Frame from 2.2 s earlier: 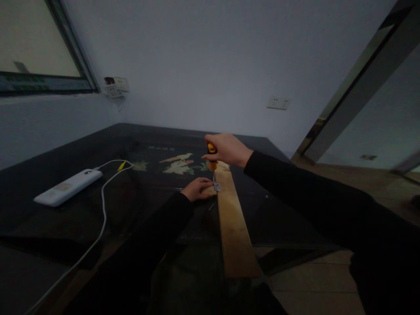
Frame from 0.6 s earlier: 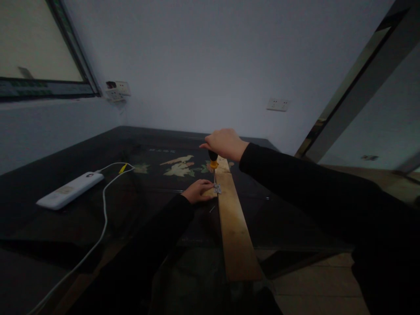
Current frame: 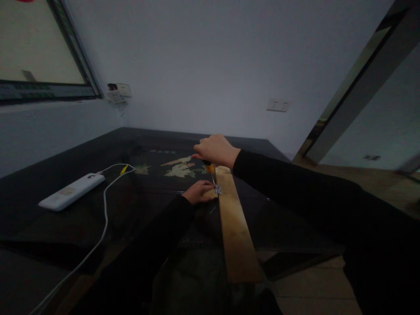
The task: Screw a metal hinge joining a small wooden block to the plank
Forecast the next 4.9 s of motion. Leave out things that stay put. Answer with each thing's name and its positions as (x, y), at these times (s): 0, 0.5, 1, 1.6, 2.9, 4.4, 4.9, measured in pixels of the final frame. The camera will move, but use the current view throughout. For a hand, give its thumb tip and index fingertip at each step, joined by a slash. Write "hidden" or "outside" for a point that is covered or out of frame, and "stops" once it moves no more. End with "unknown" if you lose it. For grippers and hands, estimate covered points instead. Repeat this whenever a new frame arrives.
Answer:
right hand: (193, 157)/(200, 153) (195, 155)/(199, 154) (199, 156)/(199, 153) (201, 157)/(201, 155) (199, 161)/(198, 155) (205, 159)/(204, 155) (196, 161)/(195, 158)

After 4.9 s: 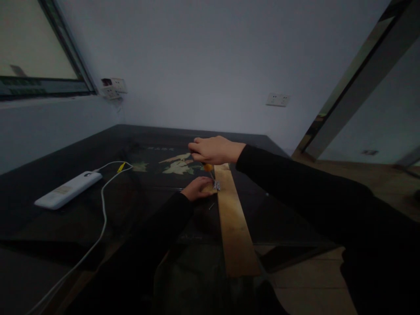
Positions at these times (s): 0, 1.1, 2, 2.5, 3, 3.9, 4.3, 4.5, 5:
yellow and black screwdriver: (206, 164) (206, 165) (207, 165) (207, 164) (210, 160) (256, 170) (256, 176) stops
left hand: (211, 195)/(215, 183) (212, 195)/(215, 183) (212, 195)/(214, 182) (211, 194)/(214, 182) (212, 194)/(215, 183) (213, 195)/(216, 180) (214, 196)/(215, 179) (214, 193)/(215, 179) (209, 202)/(214, 207)
right hand: (192, 158)/(191, 154) (195, 164)/(194, 157) (190, 165)/(194, 153) (200, 162)/(195, 155) (204, 152)/(201, 145) (268, 162)/(269, 163) (269, 171)/(268, 173) stops

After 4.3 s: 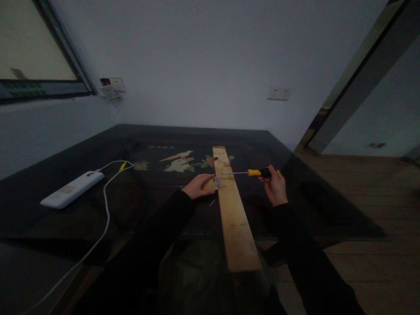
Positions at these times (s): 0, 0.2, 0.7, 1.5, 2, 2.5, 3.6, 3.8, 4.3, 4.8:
yellow and black screwdriver: (256, 172) (257, 173) (258, 173) (259, 173) (260, 173) (260, 173) (258, 171) (253, 168) (241, 164) (230, 160)
small metal screw: (212, 203) (212, 203) (212, 203) (214, 185) (216, 174) (215, 178) stops
left hand: (214, 193)/(215, 176) (214, 190)/(215, 176) (209, 199)/(214, 203) (216, 207)/(214, 206) (215, 176)/(217, 173) (216, 180)/(213, 179) (217, 184)/(215, 183) stops
right hand: (269, 166)/(268, 169) (269, 167)/(269, 170) (270, 167)/(271, 170) (272, 166)/(272, 171) (273, 166)/(273, 170) (273, 166)/(273, 170) (273, 163)/(273, 166) (268, 160)/(269, 159) (249, 154)/(253, 151) (231, 151)/(234, 146)

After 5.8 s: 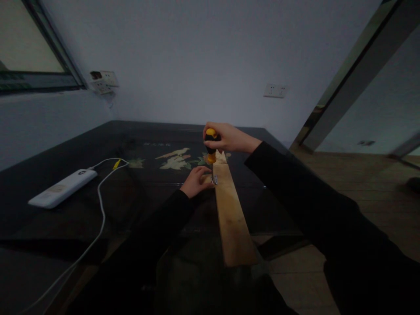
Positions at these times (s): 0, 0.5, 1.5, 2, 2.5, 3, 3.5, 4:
yellow and black screwdriver: (211, 154) (210, 154) (205, 157) (203, 158) (200, 161) stops
right hand: (204, 144)/(205, 140) (203, 145)/(205, 139) (202, 155)/(193, 148) (189, 148)/(191, 143) (181, 154)/(186, 150) (180, 155)/(182, 152) (183, 156)/(179, 156) (184, 156)/(179, 155)

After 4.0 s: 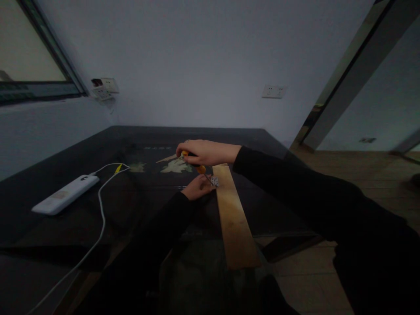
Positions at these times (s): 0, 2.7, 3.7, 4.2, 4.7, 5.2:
yellow and black screwdriver: (199, 166) (202, 162) (285, 181) stops
right hand: (184, 160)/(179, 159) (194, 158)/(193, 148) (289, 190)/(287, 179) (287, 191)/(285, 181) (288, 179)/(285, 175) (227, 170)/(226, 165)

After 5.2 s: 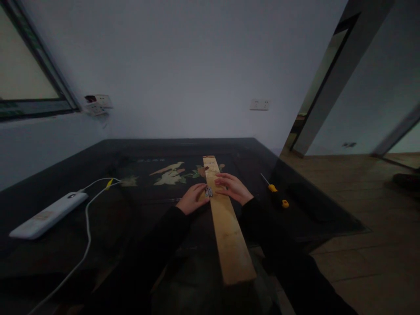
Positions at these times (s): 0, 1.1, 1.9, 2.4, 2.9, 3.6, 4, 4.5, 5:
long wooden plank: (222, 214) (222, 216) (225, 215) (243, 209) (257, 202) (261, 197) stops
small wooden block: (203, 194) (202, 196) (205, 196) (223, 191) (238, 186) (240, 184) stops
small metal hinge: (209, 192) (208, 192) (210, 192) (230, 188) (243, 183) stops
left hand: (209, 200)/(209, 187) (208, 200)/(208, 188) (210, 200)/(210, 187) (229, 195)/(228, 185) (244, 189)/(242, 180) stops
right hand: (218, 180)/(217, 176) (210, 189)/(208, 184) (213, 202)/(214, 189) (232, 198)/(232, 186) (247, 192)/(246, 182) (260, 192)/(257, 181) (277, 197)/(270, 188) (275, 200)/(274, 186) (266, 229)/(262, 214)

